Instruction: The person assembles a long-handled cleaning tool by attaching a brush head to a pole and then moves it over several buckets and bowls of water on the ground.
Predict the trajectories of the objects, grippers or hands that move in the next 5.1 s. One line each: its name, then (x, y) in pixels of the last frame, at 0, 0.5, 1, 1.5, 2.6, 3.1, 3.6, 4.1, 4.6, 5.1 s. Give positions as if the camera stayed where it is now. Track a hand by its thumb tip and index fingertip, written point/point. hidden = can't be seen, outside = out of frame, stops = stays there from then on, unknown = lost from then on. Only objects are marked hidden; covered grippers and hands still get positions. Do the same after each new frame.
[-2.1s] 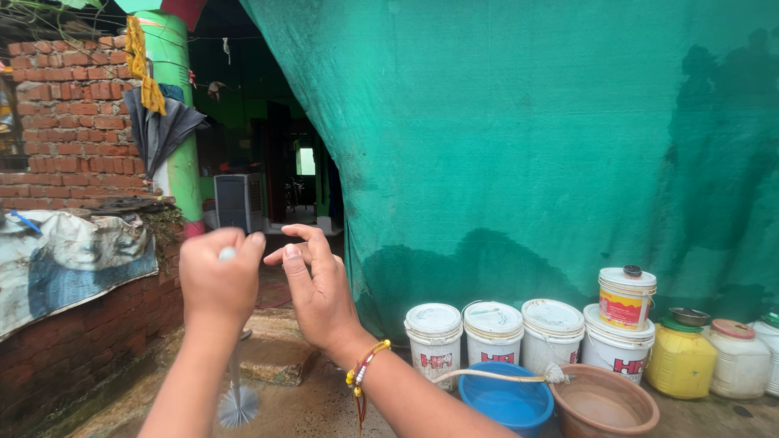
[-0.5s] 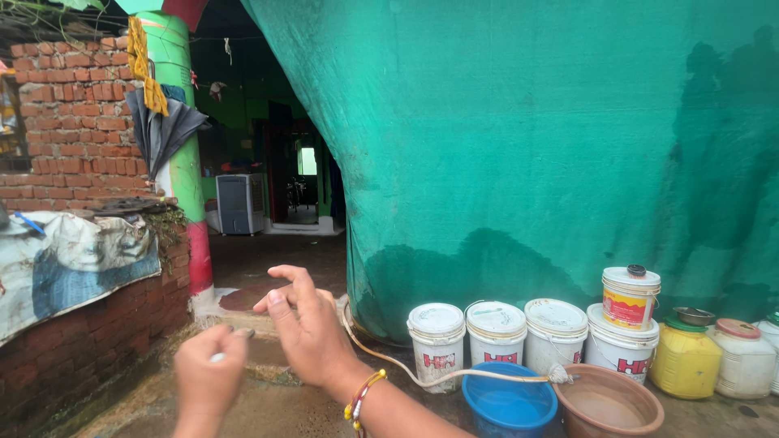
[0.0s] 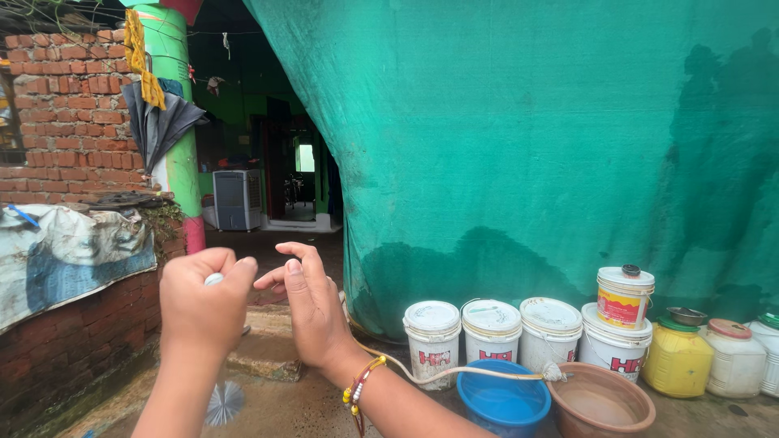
grey long-handled brush: (223, 371) (217, 366) (190, 389) (177, 373) (217, 260) (177, 273) (190, 285) (142, 392) (142, 382) (206, 362)
left hand: (248, 262)/(232, 297) (227, 293)/(216, 315) (220, 221)/(215, 244) (238, 294)/(234, 312) (249, 243)/(239, 267) (200, 250)/(197, 276) (211, 263)/(201, 288) (179, 232)/(172, 270) (210, 333)/(192, 354) (208, 276)/(207, 310)
right hand: (291, 260)/(277, 246) (276, 269)/(264, 253) (274, 265)/(262, 252) (235, 278)/(246, 249) (253, 236)/(231, 225) (236, 246)/(219, 233) (253, 254)/(236, 246) (217, 264)/(202, 245) (229, 287)/(220, 274) (226, 273)/(211, 251)

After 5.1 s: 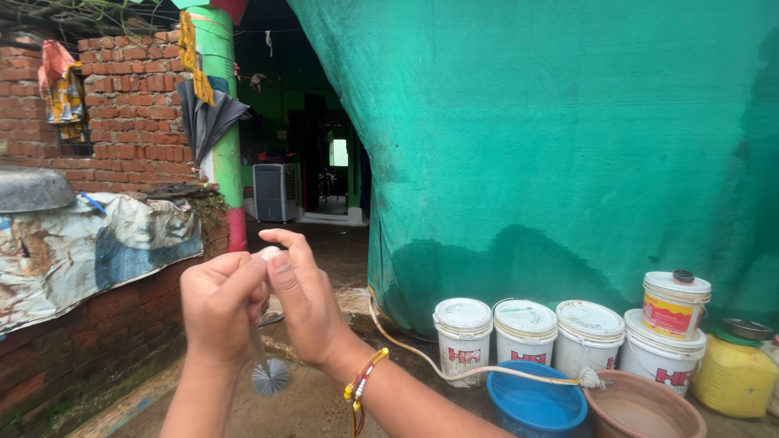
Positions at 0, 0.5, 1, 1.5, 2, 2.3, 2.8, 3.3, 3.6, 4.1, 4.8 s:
grey long-handled brush: (257, 343) (297, 350) (321, 344) (313, 372) (348, 357) (356, 366) (362, 357) (368, 335) (358, 341) (367, 333) (343, 290)
left hand: (260, 260)/(258, 293) (291, 267)/(295, 290) (278, 285)/(258, 254) (242, 310)/(251, 294) (270, 311)/(255, 275) (277, 288)/(266, 259) (288, 238)/(284, 225) (315, 281)/(306, 257) (298, 285)/(296, 276) (303, 303)/(293, 301) (302, 300)/(295, 292)
right hand: (280, 257)/(263, 236) (264, 273)/(278, 227) (302, 274)/(305, 301) (198, 285)/(229, 327) (326, 348)/(337, 362) (307, 358)/(330, 386) (299, 266)/(305, 296) (344, 317)/(350, 344) (283, 210)/(300, 265) (345, 311)/(353, 336) (295, 269)/(304, 314)

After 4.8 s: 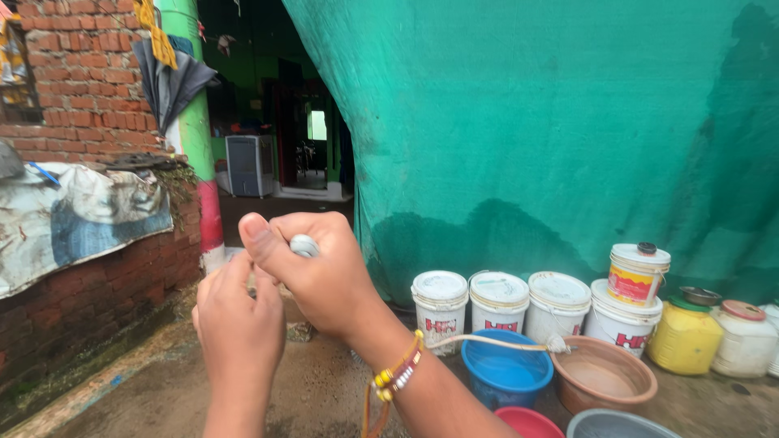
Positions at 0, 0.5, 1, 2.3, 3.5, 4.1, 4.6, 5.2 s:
grey long-handled brush: (307, 251) (347, 306) (326, 320) (364, 342) (358, 339) (355, 323) (352, 336) (342, 322)
left hand: (267, 265)/(260, 258) (277, 259)/(268, 248) (278, 249)/(275, 259) (291, 253)/(261, 209) (263, 268)/(241, 250) (266, 272)/(252, 256) (264, 261)/(258, 240) (272, 273)/(264, 257)
right hand: (255, 228)/(266, 276) (325, 287)/(332, 316) (251, 291)/(289, 342) (290, 219)/(296, 262) (280, 231)/(311, 270) (293, 215)/(305, 257) (273, 227)/(286, 264) (291, 216)/(291, 207)

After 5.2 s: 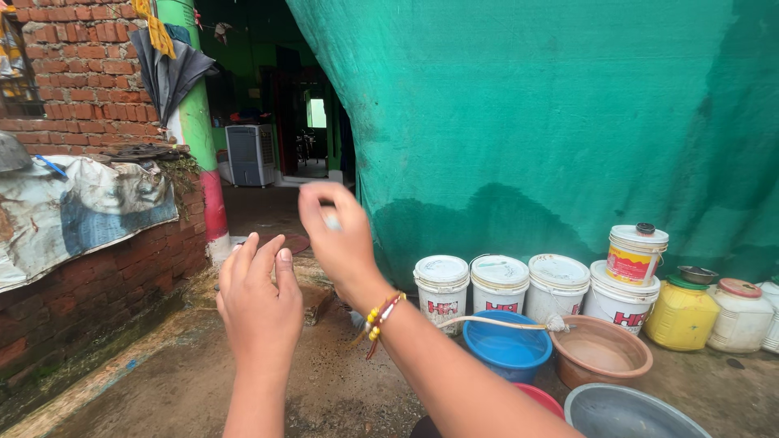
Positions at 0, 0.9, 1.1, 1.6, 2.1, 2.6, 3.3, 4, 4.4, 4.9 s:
grey long-handled brush: (352, 296) (364, 305) (347, 292) (348, 293) (360, 295) (342, 271) (361, 276) (353, 297) (358, 295) (365, 283)
left hand: (287, 253)/(278, 239) (288, 249)/(283, 240) (289, 248)/(282, 236) (284, 242)/(279, 234) (286, 240)/(278, 230) (279, 223)/(268, 211) (294, 238)/(285, 228) (301, 239)/(295, 231) (326, 244)/(320, 237) (350, 251)/(331, 227)
right hand: (303, 200)/(302, 192) (346, 296)/(342, 288) (317, 227)/(314, 226) (289, 185)/(284, 190) (336, 283)/(334, 289) (268, 136)/(257, 143) (335, 254)/(330, 258) (319, 253)/(317, 261) (335, 281)/(333, 286) (329, 259)/(327, 239)

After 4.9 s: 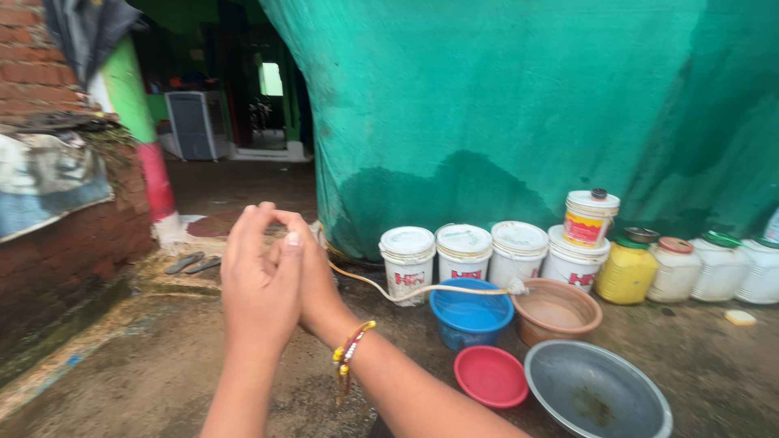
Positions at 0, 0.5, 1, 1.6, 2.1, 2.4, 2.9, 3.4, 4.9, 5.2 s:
grey long-handled brush: (319, 267) (326, 253) (334, 239) (368, 211) (380, 209) (381, 191) (365, 163) (373, 147) (366, 71) (351, 79)
left hand: (292, 236)/(267, 208) (314, 264)/(292, 243) (347, 233)/(325, 206) (388, 201)/(381, 201) (419, 201)/(410, 203) (419, 180)/(406, 183) (415, 147)/(405, 150) (410, 135)/(413, 140) (412, 64)/(403, 69) (400, 71)/(393, 78)
right hand: (271, 245)/(267, 222) (287, 255)/(302, 237) (316, 222)/(335, 202) (360, 199)/(378, 186) (393, 192)/(401, 190) (392, 169)/(406, 167) (392, 148)/(396, 146) (399, 142)/(404, 141) (391, 69)/(391, 77) (380, 71)/(379, 82)

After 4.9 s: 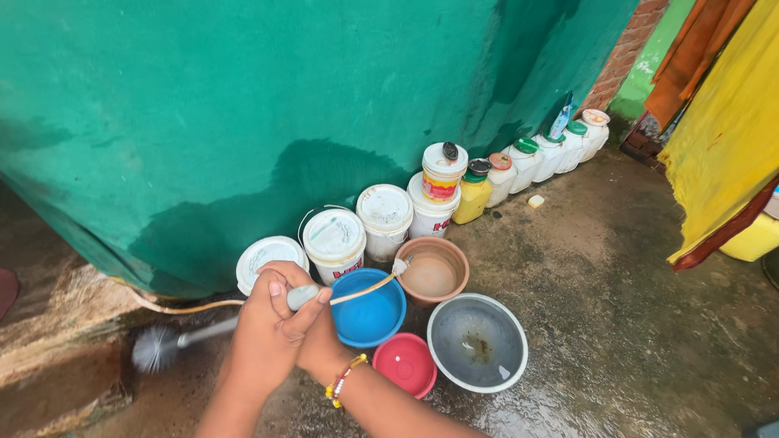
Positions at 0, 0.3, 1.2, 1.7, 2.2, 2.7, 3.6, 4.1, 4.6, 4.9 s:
grey long-handled brush: (231, 324) (183, 306) (303, 257) (359, 260) (387, 294) (392, 315) (385, 312) (389, 310) (394, 345) (390, 350)
yellowish hose with cloth-wrapped nozzle: (337, 301) (337, 301) (337, 301) (337, 301) (337, 301) (337, 301) (337, 301) (384, 296) (372, 331) (368, 337)
left hand: (325, 296)/(303, 290) (284, 267)/(264, 263) (370, 227)/(364, 225) (399, 246)/(398, 241) (411, 292)/(406, 290) (390, 310)/(379, 301) (394, 308)/(369, 281) (393, 304)/(372, 298) (383, 348)/(367, 344) (382, 361)/(372, 349)
right hand: (270, 283)/(266, 274) (232, 259)/(229, 256) (359, 217)/(345, 224) (408, 228)/(391, 233) (421, 275)/(414, 275) (405, 301)/(402, 300) (406, 299)/(403, 297) (404, 299)/(406, 296) (409, 330)/(404, 333) (403, 335)/(399, 340)

